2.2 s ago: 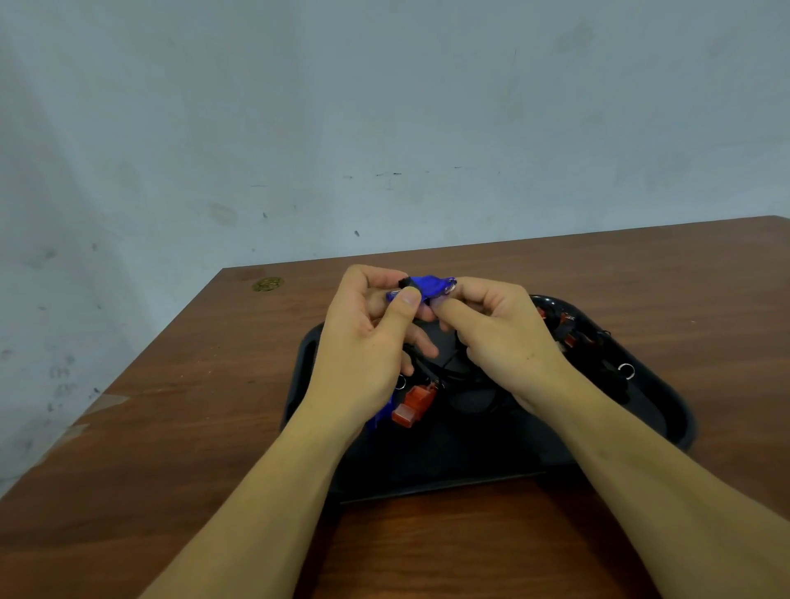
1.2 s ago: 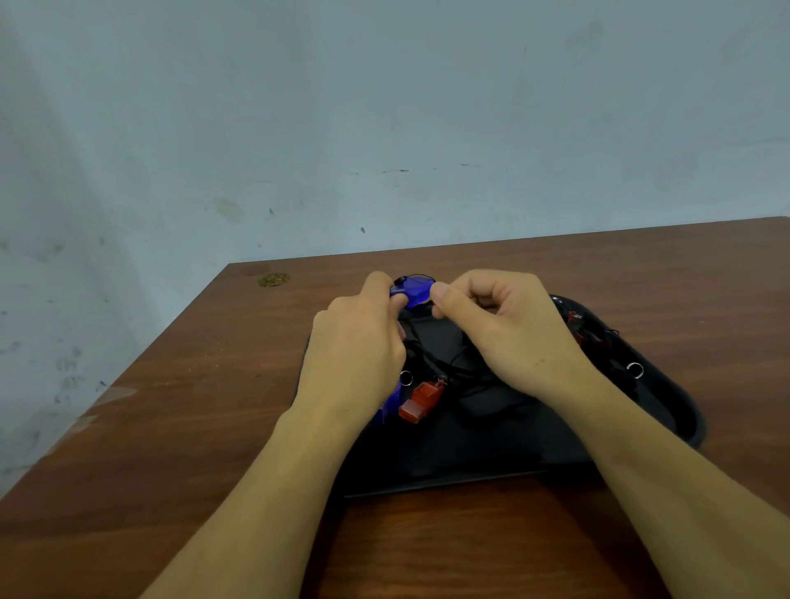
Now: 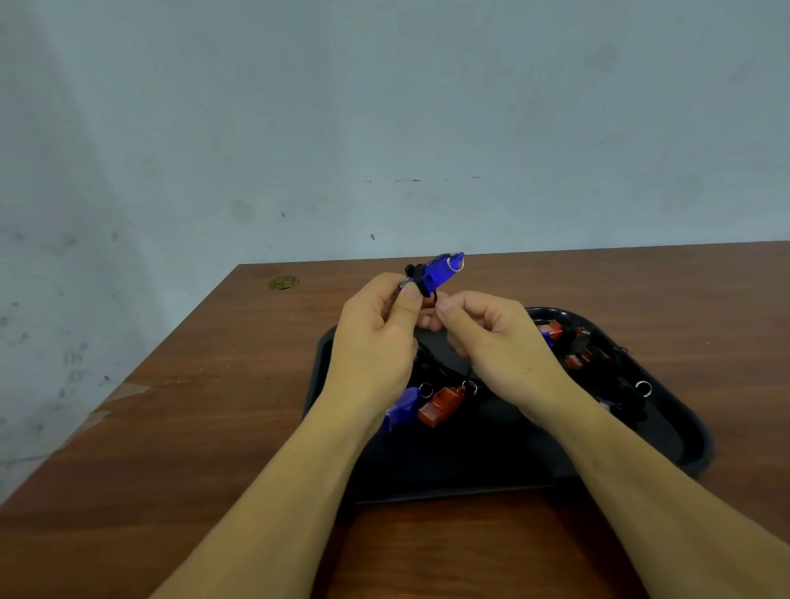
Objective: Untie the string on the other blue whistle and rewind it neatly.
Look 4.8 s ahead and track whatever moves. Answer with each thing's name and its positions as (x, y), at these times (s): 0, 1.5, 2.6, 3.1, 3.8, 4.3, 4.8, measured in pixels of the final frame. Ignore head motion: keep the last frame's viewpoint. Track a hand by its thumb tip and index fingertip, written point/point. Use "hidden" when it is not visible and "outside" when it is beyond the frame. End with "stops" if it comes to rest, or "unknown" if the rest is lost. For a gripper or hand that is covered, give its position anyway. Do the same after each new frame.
blue whistle with black cord: (431, 274) (471, 310) (476, 288) (467, 279) (465, 273) (474, 284) (492, 299)
left hand: (409, 287)/(433, 294) (445, 308)/(451, 315) (448, 296)/(463, 324) (441, 297)/(465, 323) (444, 292)/(466, 317) (452, 304)/(470, 331) (466, 314)/(482, 347)
right hand: (441, 299)/(434, 335) (501, 254)/(493, 280) (486, 287)/(463, 242) (472, 286)/(453, 277) (479, 305)/(448, 280) (462, 322)/(426, 265) (482, 255)/(474, 266)

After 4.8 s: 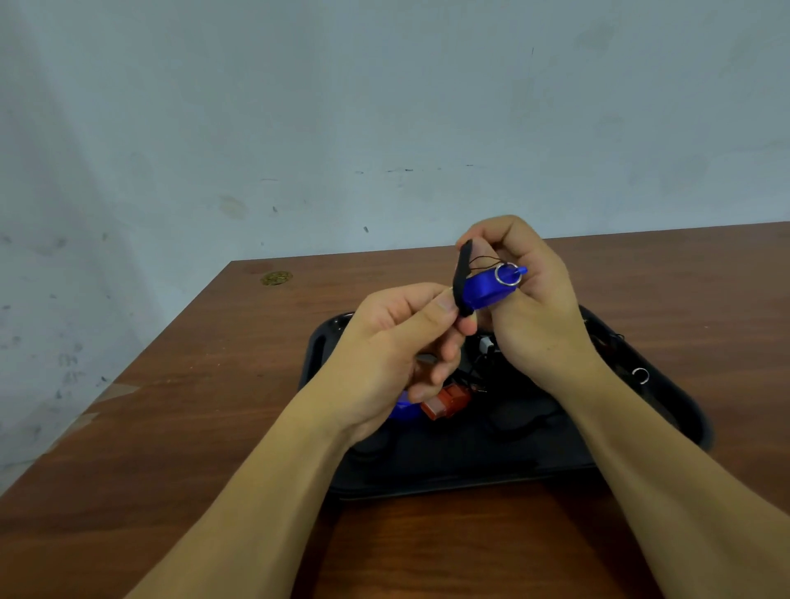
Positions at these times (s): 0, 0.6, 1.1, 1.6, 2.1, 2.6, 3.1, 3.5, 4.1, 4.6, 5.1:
blue whistle with black cord: (481, 288) (399, 273) (468, 294) (419, 297) (463, 287) (407, 290) (472, 298) (456, 273) (454, 289) (417, 282) (401, 293)
left hand: (454, 304)/(471, 337) (377, 277)/(386, 305) (435, 295)/(456, 308) (398, 297)/(396, 314) (435, 294)/(453, 312) (387, 292)/(389, 311) (439, 296)/(457, 312) (424, 280)/(450, 281) (409, 283)/(433, 263) (418, 284)/(449, 265) (399, 305)/(421, 296)
right hand: (470, 243)/(462, 254) (420, 312)/(421, 323) (450, 267)/(454, 302) (435, 294)/(437, 315) (465, 248)/(478, 300) (420, 304)/(418, 328) (461, 250)/(476, 290) (445, 277)/(447, 281) (465, 268)/(462, 273) (430, 276)/(426, 271) (412, 295)/(414, 291)

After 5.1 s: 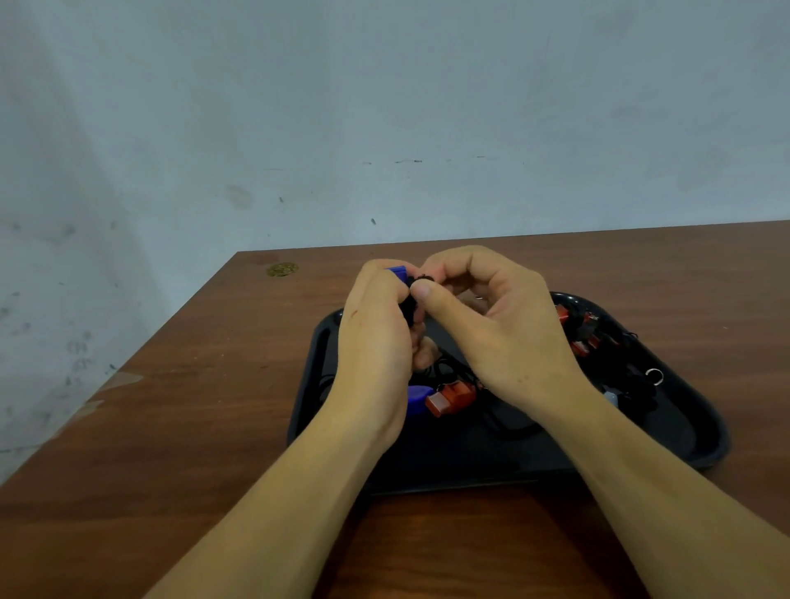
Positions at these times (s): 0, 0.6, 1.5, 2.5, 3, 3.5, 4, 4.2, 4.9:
blue whistle with black cord: (406, 287) (429, 282) (438, 285) (444, 286) (447, 270) (438, 283) (417, 283) (415, 285) (403, 291)
left hand: (404, 299)/(427, 290) (426, 288)/(454, 306) (448, 291)/(462, 300) (467, 274)/(479, 285) (452, 272)/(480, 263) (426, 268)/(465, 276) (392, 262)/(430, 270) (386, 258)/(428, 256) (378, 256)/(430, 275)
right hand: (417, 289)/(420, 285) (433, 270)/(432, 268) (443, 255)/(440, 280) (453, 259)/(443, 277) (455, 258)/(449, 270) (444, 258)/(444, 280) (433, 273)/(432, 306) (429, 279)/(434, 312) (430, 286)/(410, 293)

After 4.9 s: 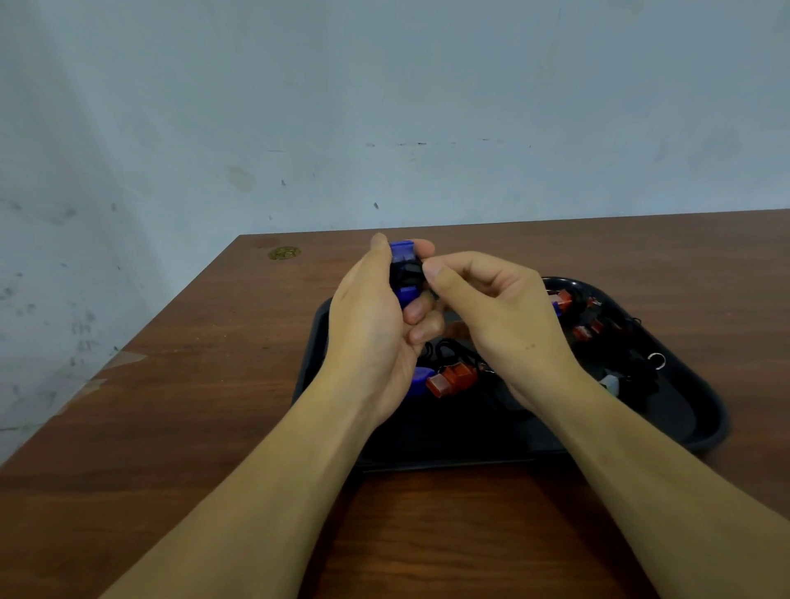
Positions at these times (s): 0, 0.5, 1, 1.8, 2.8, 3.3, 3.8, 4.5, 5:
blue whistle with black cord: (406, 272) (401, 263) (397, 260) (424, 264) (458, 243) (460, 248) (453, 237) (449, 240) (447, 245)
left hand: (381, 235)/(434, 255) (423, 263)/(428, 252) (418, 261)/(429, 250) (406, 262)/(433, 233) (449, 265)/(453, 224) (449, 270)/(456, 226) (441, 253)/(447, 219) (464, 261)/(453, 230) (461, 257)/(453, 229)
right hand: (433, 266)/(413, 273) (433, 270)/(407, 292) (430, 274)/(400, 263) (427, 280)/(422, 244) (471, 254)/(464, 263) (474, 244)/(467, 227) (468, 253)/(465, 212) (473, 256)/(466, 234) (464, 256)/(462, 228)

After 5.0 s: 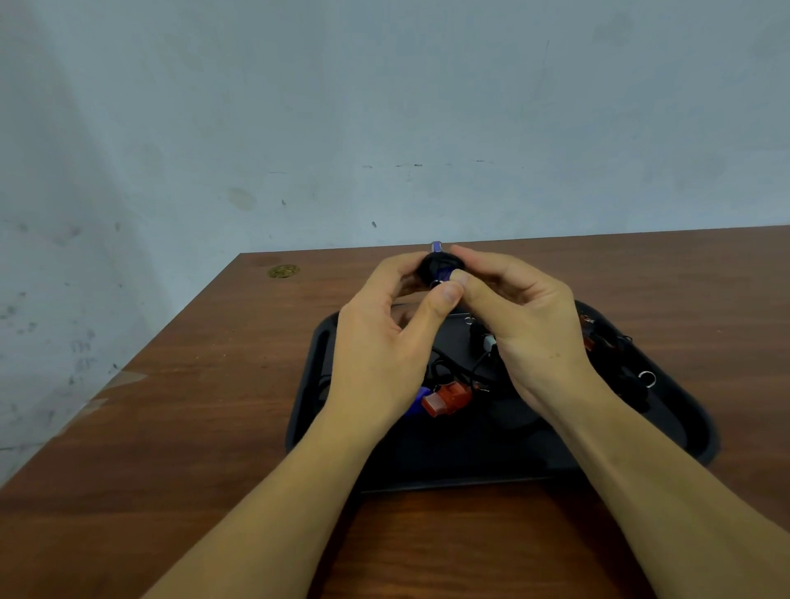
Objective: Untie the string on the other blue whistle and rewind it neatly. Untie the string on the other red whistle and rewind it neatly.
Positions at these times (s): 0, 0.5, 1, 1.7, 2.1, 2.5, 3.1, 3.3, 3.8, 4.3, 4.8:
blue whistle with black cord: (439, 268) (430, 278) (442, 285) (448, 304) (450, 315) (448, 312) (466, 278) (477, 272) (439, 337) (446, 353) (446, 353)
red whistle with black cord: (447, 398) (447, 398) (447, 398) (447, 398) (447, 398) (447, 398) (447, 398) (447, 398) (447, 398) (446, 399) (454, 304)
left hand: (453, 280)/(445, 253) (456, 295)/(429, 263) (442, 295)/(439, 270) (442, 316)/(435, 300) (446, 323)/(437, 315) (439, 314)/(445, 295) (439, 300)/(441, 275) (420, 295)/(426, 286) (420, 304)/(430, 305) (413, 306)/(428, 306) (441, 282)/(441, 325)
right hand: (457, 279)/(454, 251) (460, 269)/(438, 282) (457, 280)/(451, 270) (452, 301)/(455, 293) (451, 312)/(451, 310) (451, 303)/(452, 299) (474, 261)/(472, 260) (480, 254)/(477, 254) (438, 333)/(448, 334) (457, 382)/(443, 365) (451, 318)/(445, 294)

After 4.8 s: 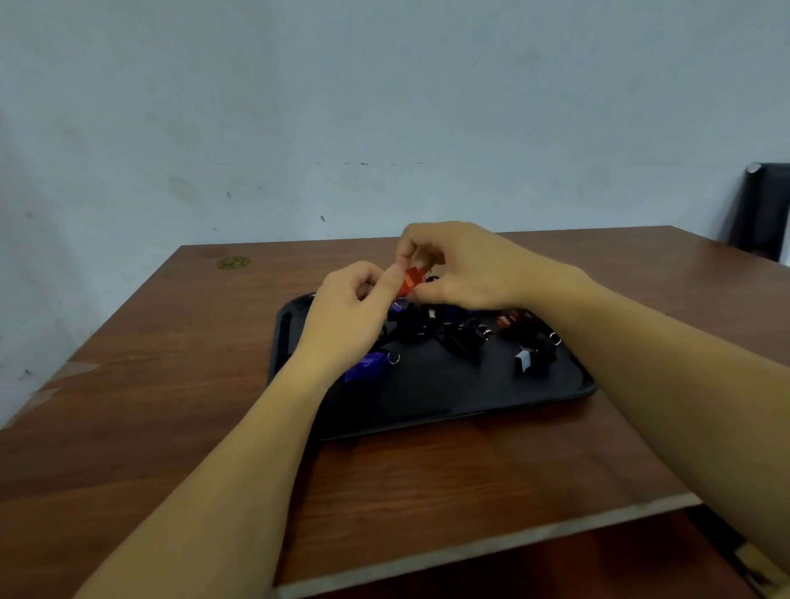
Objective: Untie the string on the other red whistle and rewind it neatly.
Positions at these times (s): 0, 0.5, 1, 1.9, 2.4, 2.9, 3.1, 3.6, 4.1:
red whistle with black cord: (410, 280) (391, 261) (375, 254) (404, 240) (383, 264) (423, 274) (409, 254) (368, 268) (411, 288)
blue whistle with black cord: (367, 367) (367, 367) (367, 367) (367, 367) (367, 367) (389, 372) (389, 373) (391, 372) (424, 367)
left hand: (399, 262)/(400, 298) (382, 254)/(398, 279) (373, 255)/(372, 260) (393, 251)/(407, 245) (390, 267)/(386, 259) (412, 289)/(413, 266) (401, 270)/(404, 254) (367, 278)/(364, 265) (417, 303)/(419, 290)
right hand: (407, 293)/(402, 272) (424, 268)/(413, 284) (427, 343)/(434, 331) (402, 280)/(399, 307) (406, 278)/(405, 293) (405, 235)/(427, 271) (399, 251)/(421, 283) (382, 288)/(377, 300) (395, 260)/(411, 281)

